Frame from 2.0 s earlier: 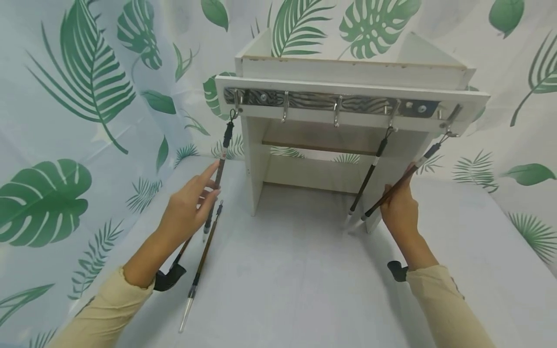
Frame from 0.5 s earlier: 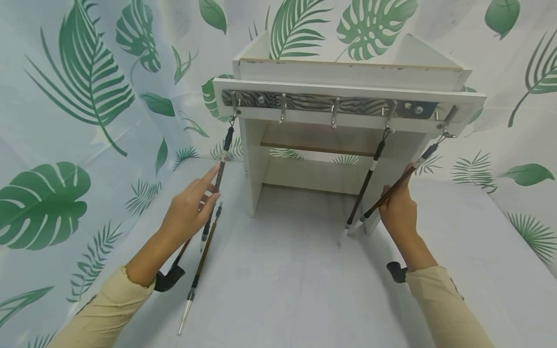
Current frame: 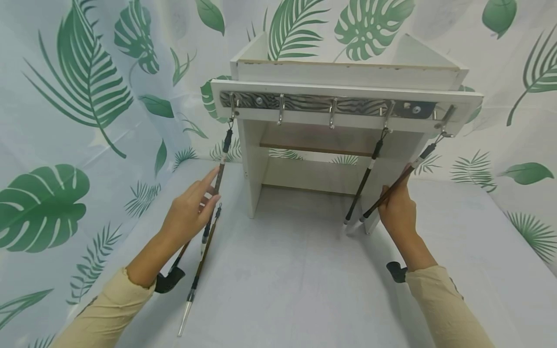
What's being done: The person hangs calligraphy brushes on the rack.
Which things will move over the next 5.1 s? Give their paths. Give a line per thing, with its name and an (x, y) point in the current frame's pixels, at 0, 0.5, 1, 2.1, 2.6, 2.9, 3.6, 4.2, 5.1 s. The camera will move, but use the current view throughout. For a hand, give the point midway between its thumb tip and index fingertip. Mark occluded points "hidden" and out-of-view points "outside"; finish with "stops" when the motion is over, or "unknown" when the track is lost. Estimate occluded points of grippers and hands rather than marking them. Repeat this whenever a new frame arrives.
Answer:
dark-handled calligraphy brush: (218, 182) (240, 173) stops
reddish-brown calligraphy brush: (183, 251) (183, 251) (183, 251) (183, 251) (188, 240) (185, 237) (189, 226) (198, 201) (205, 185)
left hand: (229, 183) (229, 184) (228, 185) (200, 228) (199, 230) (198, 224) (202, 211) (210, 194) (217, 189)

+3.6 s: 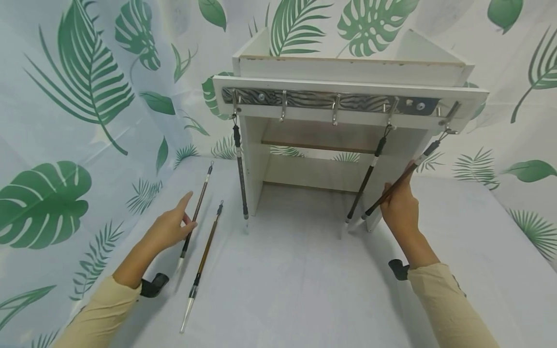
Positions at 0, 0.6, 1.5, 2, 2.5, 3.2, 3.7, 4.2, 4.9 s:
reddish-brown calligraphy brush: (192, 223) (202, 199) (211, 182) (232, 183) (252, 181) (264, 176) stops
left hand: (203, 208) (212, 191) (219, 187) (241, 197) (258, 199) (270, 196) (274, 193) stops

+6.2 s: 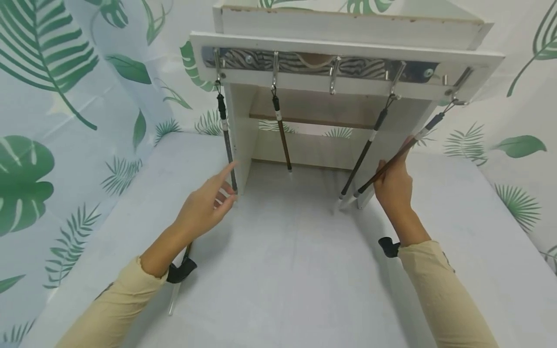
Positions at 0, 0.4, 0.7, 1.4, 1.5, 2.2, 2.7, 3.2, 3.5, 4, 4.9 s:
golden-brown calligraphy brush: (188, 250) (188, 250) (188, 250) (188, 250) (188, 250) (198, 242) (200, 241) (202, 235) (207, 227) (224, 207) (275, 183)
left hand: (245, 180) (223, 183) (212, 184) (207, 206) (209, 208) (214, 215) (216, 216) (216, 209) (219, 201) (231, 192) (275, 171)

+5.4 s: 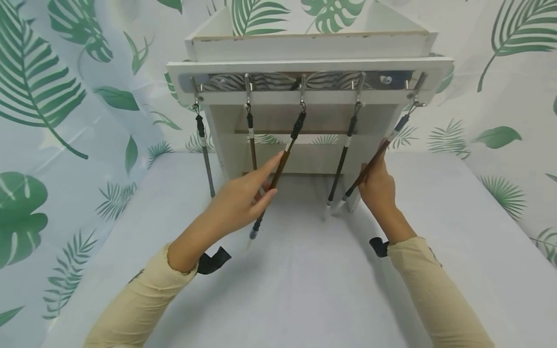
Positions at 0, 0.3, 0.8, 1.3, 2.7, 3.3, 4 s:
golden-brown calligraphy brush: (276, 179) (277, 180) (275, 182) (276, 182) (279, 184) (291, 175) (296, 170)
left hand: (288, 174) (290, 175) (290, 173) (292, 170) (293, 175) (302, 173) (305, 186)

